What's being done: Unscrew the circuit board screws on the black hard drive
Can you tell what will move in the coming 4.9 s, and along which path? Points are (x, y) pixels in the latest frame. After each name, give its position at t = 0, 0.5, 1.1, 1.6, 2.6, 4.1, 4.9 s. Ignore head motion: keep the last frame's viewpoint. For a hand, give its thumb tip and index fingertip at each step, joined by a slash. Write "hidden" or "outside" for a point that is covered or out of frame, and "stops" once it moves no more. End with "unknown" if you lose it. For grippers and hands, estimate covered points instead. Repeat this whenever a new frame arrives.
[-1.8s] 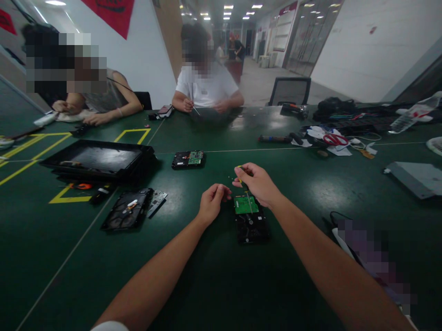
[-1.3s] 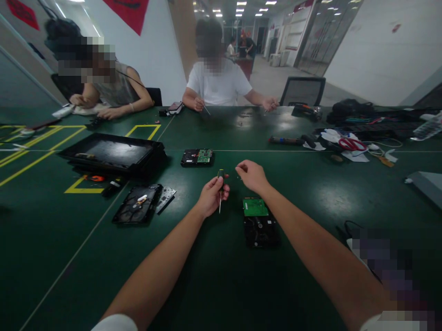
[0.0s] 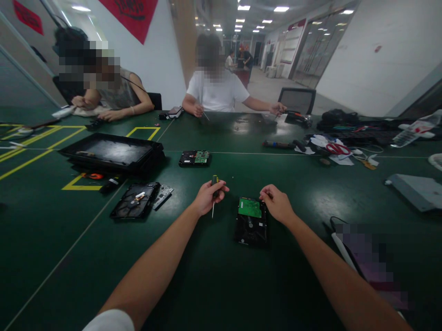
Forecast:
black hard drive with green circuit board: (251, 222) (247, 235) (242, 250) (237, 249) stops
black and yellow screwdriver: (215, 191) (202, 208) (193, 227) (195, 224) stops
left hand: (224, 182)/(224, 184) (215, 195)/(212, 197) (209, 217)/(207, 216) (209, 209)/(208, 211) (208, 205)/(209, 208) stops
right hand: (262, 192)/(262, 193) (270, 214)/(269, 214) (271, 236)/(270, 237) (268, 234)/(266, 234) (252, 223)/(248, 223) (259, 209)/(258, 207) (245, 236)/(245, 238)

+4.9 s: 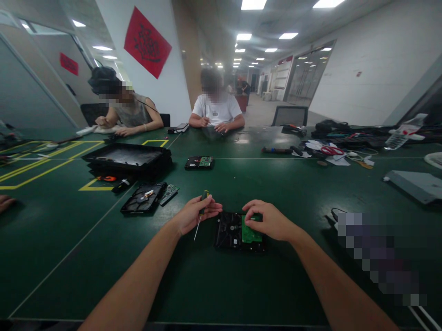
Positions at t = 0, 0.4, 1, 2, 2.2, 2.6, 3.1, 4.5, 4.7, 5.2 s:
black hard drive with green circuit board: (240, 232) (240, 232) (240, 232) (240, 232) (240, 232) (243, 232) (245, 220) (243, 218) stops
black and yellow screwdriver: (201, 211) (201, 210) (202, 211) (228, 197) (247, 202) (270, 186) (267, 182) (271, 191) stops
left hand: (212, 196)/(214, 200) (212, 196)/(214, 200) (212, 196)/(215, 200) (226, 204)/(225, 190) (249, 211)/(249, 182) (239, 254)/(236, 199) (244, 242)/(242, 201) (237, 237)/(243, 214) stops
right hand: (247, 221)/(247, 223) (247, 225)/(245, 226) (247, 222)/(246, 223) (245, 207)/(241, 198) (247, 208)/(243, 196) (273, 181)/(277, 175) (265, 182)/(278, 168) (267, 188)/(277, 173) stops

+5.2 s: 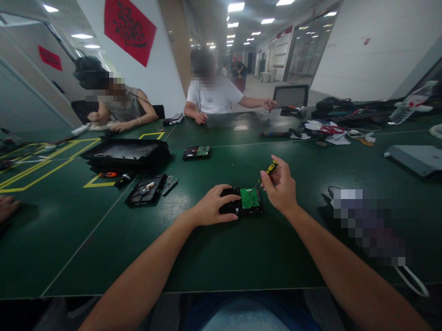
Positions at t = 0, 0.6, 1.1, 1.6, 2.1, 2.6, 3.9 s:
black and yellow screwdriver: (266, 175) (261, 175) (258, 177) stops
left hand: (236, 219)/(241, 198) (236, 220)/(241, 198) (236, 219)/(241, 198) (237, 219)/(241, 197) (236, 219)/(241, 198) (236, 219)/(241, 198) (245, 218)/(239, 186)
right hand: (262, 174)/(272, 156) (257, 177)/(265, 158) (254, 179)/(261, 159) (254, 179)/(260, 159) (253, 182)/(257, 160) stops

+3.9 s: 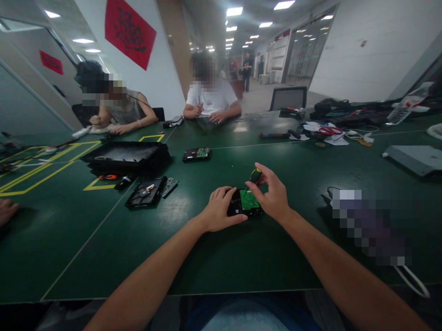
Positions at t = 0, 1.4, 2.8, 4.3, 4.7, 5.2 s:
left hand: (245, 220)/(239, 188) (236, 214)/(240, 196) stops

